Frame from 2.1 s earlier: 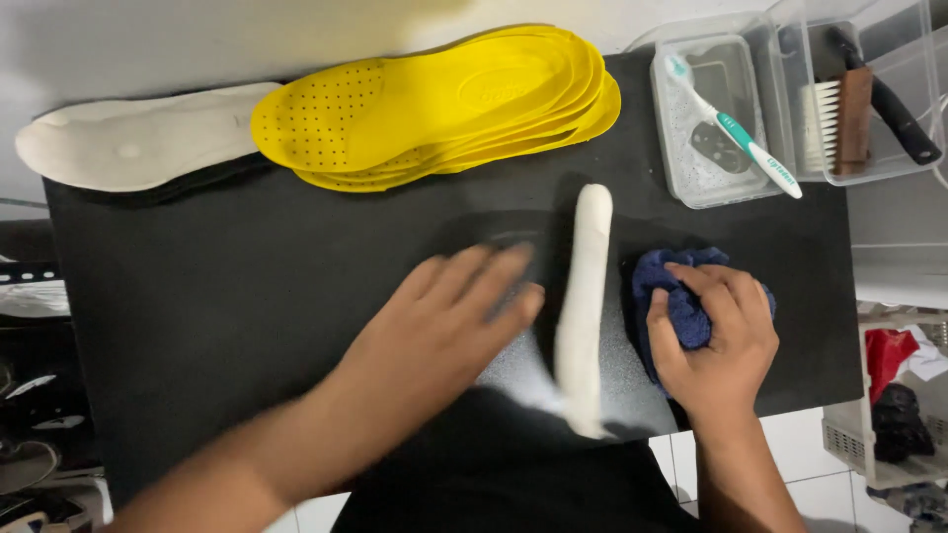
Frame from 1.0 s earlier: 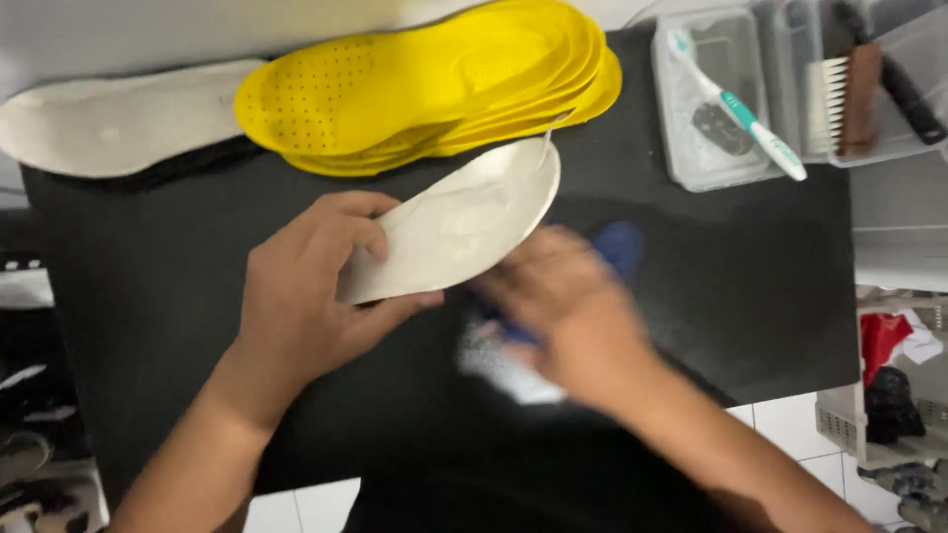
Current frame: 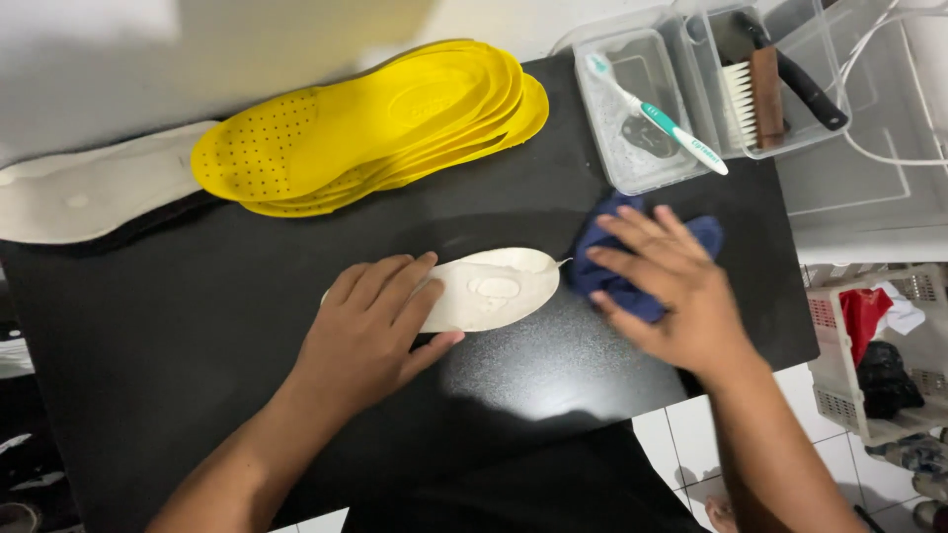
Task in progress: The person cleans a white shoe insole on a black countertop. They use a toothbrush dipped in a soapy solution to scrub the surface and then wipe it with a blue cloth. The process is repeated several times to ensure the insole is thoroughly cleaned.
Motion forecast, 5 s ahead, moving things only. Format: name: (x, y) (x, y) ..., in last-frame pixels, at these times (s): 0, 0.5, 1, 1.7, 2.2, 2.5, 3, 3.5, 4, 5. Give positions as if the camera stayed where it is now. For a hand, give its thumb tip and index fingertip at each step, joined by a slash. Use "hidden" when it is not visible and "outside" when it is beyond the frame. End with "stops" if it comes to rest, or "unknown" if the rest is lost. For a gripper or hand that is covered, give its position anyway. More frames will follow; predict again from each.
white shoe insole: (462, 293) (472, 300) (445, 317) (464, 314) (469, 307) (473, 307) (485, 300) (483, 304) (493, 299) (497, 296)
blue cloth: (630, 264) (683, 311) (502, 306) (668, 262) (668, 231) stops
white and teal toothbrush: (658, 116) (658, 116) (658, 116) (658, 116) (658, 116) (650, 115) (684, 181) (684, 209) (632, 260) (569, 254)
left hand: (463, 331)/(436, 289) (439, 339)/(453, 286) (450, 349)/(444, 255) (419, 354)/(426, 313) (436, 361)/(433, 311) (445, 370)/(439, 314) (462, 395)/(443, 328) (434, 363)/(444, 312) (466, 371)/(452, 309) (471, 367)/(474, 312)
right hand: (596, 301)/(591, 257) (685, 312)/(704, 288) (490, 346)/(477, 294) (687, 317)/(706, 232) (792, 243)/(761, 170) (682, 154)/(678, 114) (736, 216)/(721, 193) (721, 241)/(712, 212) (661, 301)/(653, 259) (596, 280)/(586, 251)

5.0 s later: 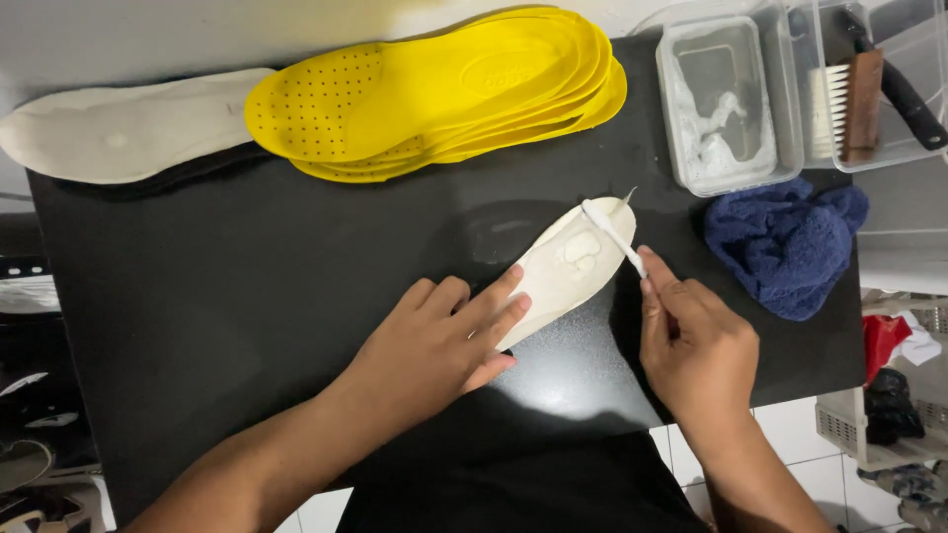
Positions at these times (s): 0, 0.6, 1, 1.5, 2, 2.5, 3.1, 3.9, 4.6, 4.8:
white shoe insole: (545, 289) (547, 289) (547, 288) (545, 287) (546, 285) (542, 287) (545, 288) (544, 287) (547, 289) (560, 313)
white and teal toothbrush: (630, 253) (643, 254) (645, 262) (663, 245) (776, 192) (769, 196) (641, 305) (678, 302) (664, 276) (647, 267)
left hand: (509, 359)/(521, 303) (508, 361)/(522, 302) (508, 360)/(522, 302) (507, 360)/(521, 304) (508, 360)/(519, 304) (497, 347)/(512, 312) (507, 346)/(516, 307) (504, 346)/(513, 308) (508, 346)/(515, 309) (535, 376)/(529, 354)
right hand: (652, 283)/(646, 252) (666, 289)/(658, 252) (667, 295)/(659, 261) (680, 276)/(674, 250) (800, 224)/(796, 200) (825, 221)/(806, 201) (670, 337)/(660, 317) (701, 328)/(694, 307) (676, 305)/(677, 290) (661, 295)/(661, 277)

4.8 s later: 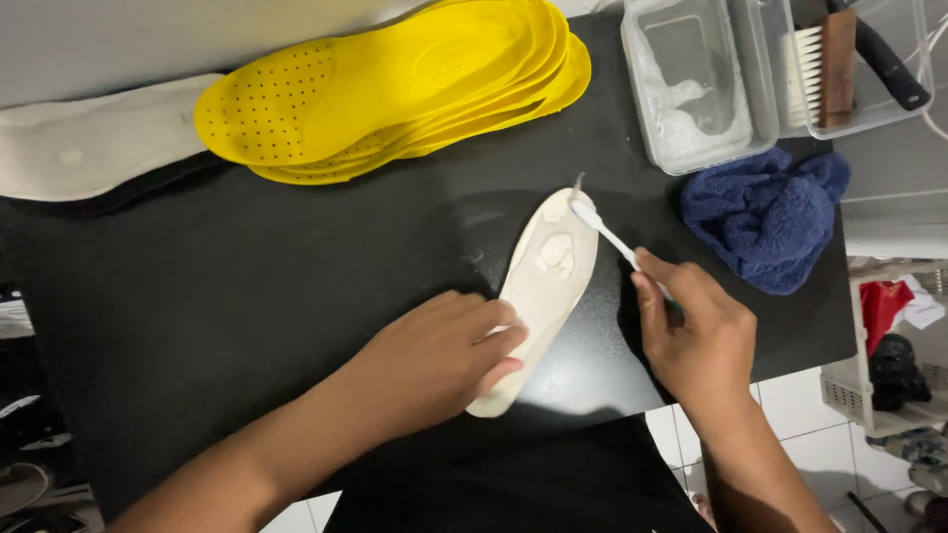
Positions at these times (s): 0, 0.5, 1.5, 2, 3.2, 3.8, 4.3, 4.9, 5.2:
white shoe insole: (539, 302) (545, 300) (545, 297) (546, 298) (550, 298) (568, 291) (563, 288) (540, 292) (543, 290)
white and teal toothbrush: (624, 250) (617, 290) (623, 242) (613, 244) (624, 306) (620, 260) (603, 230) (591, 231) (548, 287)
left hand: (518, 368)/(510, 346) (560, 336)/(575, 201) (556, 342)/(555, 231) (556, 338)/(555, 222) (557, 342)/(557, 224) (562, 340)/(555, 230) (563, 334)/(544, 261) (524, 361)/(516, 289) (522, 353)/(516, 287)
right hand: (641, 278)/(640, 259) (638, 323)/(632, 301) (641, 272)/(637, 246) (633, 277)/(627, 251) (646, 339)/(641, 310) (642, 291)/(638, 264) (635, 262)/(618, 224) (618, 266)/(601, 255) (593, 317)/(559, 281)

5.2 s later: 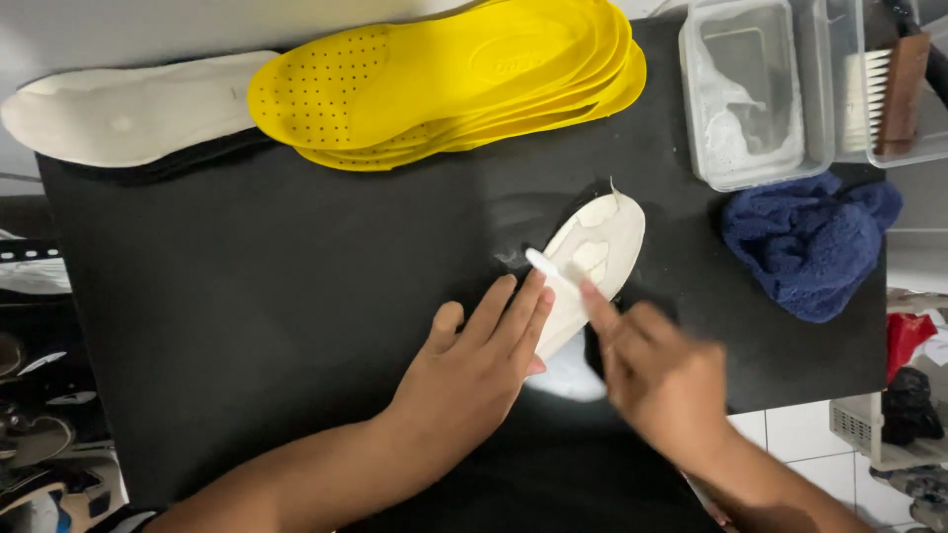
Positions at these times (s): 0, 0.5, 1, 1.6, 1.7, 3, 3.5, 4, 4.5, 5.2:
white and teal toothbrush: (575, 293) (612, 281) (663, 243) (786, 183) (791, 195) (570, 366) (564, 359) (590, 355) (615, 339) (612, 292)
left hand: (543, 357)/(545, 291) (521, 360)/(533, 303) (526, 333)/(538, 293) (531, 375)/(539, 289) (519, 339)/(541, 294) (496, 385)/(549, 273) (495, 391)/(547, 272) (497, 384)/(547, 270) (493, 387)/(548, 272) (503, 376)/(524, 302)
right hand: (617, 327)/(587, 289) (645, 309)/(630, 273) (688, 277)/(675, 236) (821, 199)/(822, 184) (816, 216)/(818, 195) (600, 379)/(607, 374) (593, 372)/(617, 380) (623, 377)/(657, 408) (645, 358)/(685, 393) (635, 305)/(637, 303)

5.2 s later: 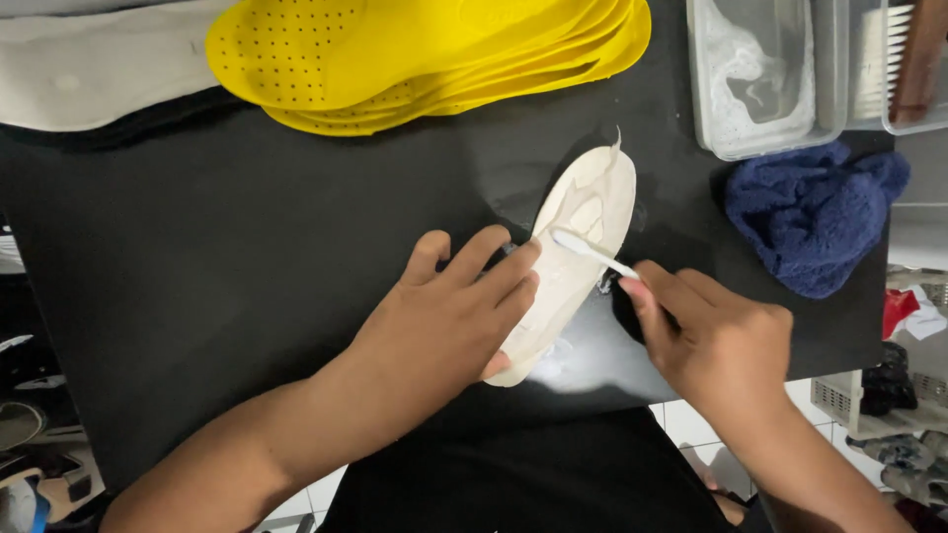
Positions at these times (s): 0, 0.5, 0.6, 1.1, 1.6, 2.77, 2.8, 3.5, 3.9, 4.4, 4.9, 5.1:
white shoe insole: (564, 272) (557, 269) (557, 265) (557, 270) (563, 272) (562, 270) (563, 270) (558, 261) (601, 201) (614, 193) (592, 268) (570, 272)
blue cloth: (813, 216) (813, 216) (813, 216) (813, 216) (813, 216) (813, 216) (813, 216) (813, 216) (681, 280) (506, 375) (768, 273) (791, 310)
white and teal toothbrush: (616, 265) (594, 279) (576, 313) (609, 309) (584, 359) (857, 116) (854, 111) (808, 60) stops
left hand: (496, 354)/(519, 278) (496, 320)/(489, 338) (494, 321)/(485, 342) (484, 317)/(483, 339) (496, 353)/(535, 275) (494, 360)/(537, 279) (493, 362)/(538, 279) (511, 340)/(516, 260) (512, 303)/(514, 220) (520, 297)/(519, 214) (511, 321)/(538, 272) (515, 360)/(512, 289)
right hand: (635, 280)/(637, 278) (609, 300)/(619, 301) (594, 332)/(604, 333) (625, 327)/(658, 353) (604, 375)/(637, 395) (838, 145)/(872, 135) (852, 137)/(892, 124) (777, 241)/(823, 202) (611, 304)/(627, 248) (468, 452)/(414, 393) (716, 301)/(731, 259) (808, 286)/(806, 272)

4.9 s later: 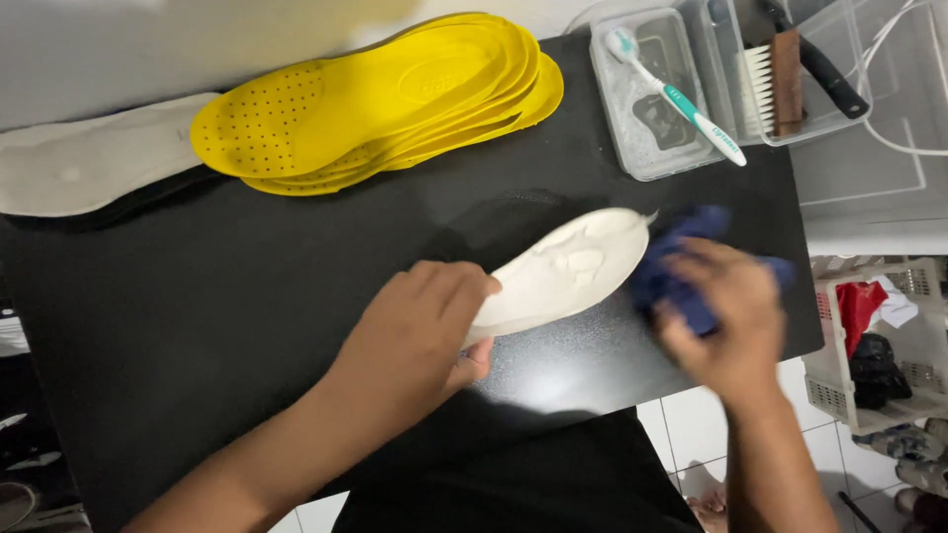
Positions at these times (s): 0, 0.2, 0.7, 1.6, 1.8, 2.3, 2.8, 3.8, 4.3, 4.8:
white shoe insole: (541, 284) (529, 292) (506, 298) (523, 292) (527, 290) (521, 290) (524, 287) (519, 291) (543, 283) (514, 282)
blue cloth: (690, 271) (709, 300) (557, 288) (630, 256) (673, 259) (649, 255) (648, 261) (605, 266) (679, 271) (554, 302)
left hand: (478, 341)/(493, 293) (490, 379)/(478, 313) (468, 358)/(489, 307) (457, 356)/(489, 307) (459, 357)/(492, 306) (452, 356)/(490, 304) (455, 359)/(489, 304) (451, 352)/(487, 305) (455, 312)/(477, 316) (464, 338)/(439, 315)
right hand: (661, 304)/(667, 264) (727, 278)/(728, 267) (528, 319)/(534, 269) (611, 252)/(616, 213) (673, 246)/(686, 214) (638, 237)/(654, 205) (636, 244)/(654, 214) (575, 281)/(577, 240) (678, 260)/(707, 234) (540, 323)/(544, 289)

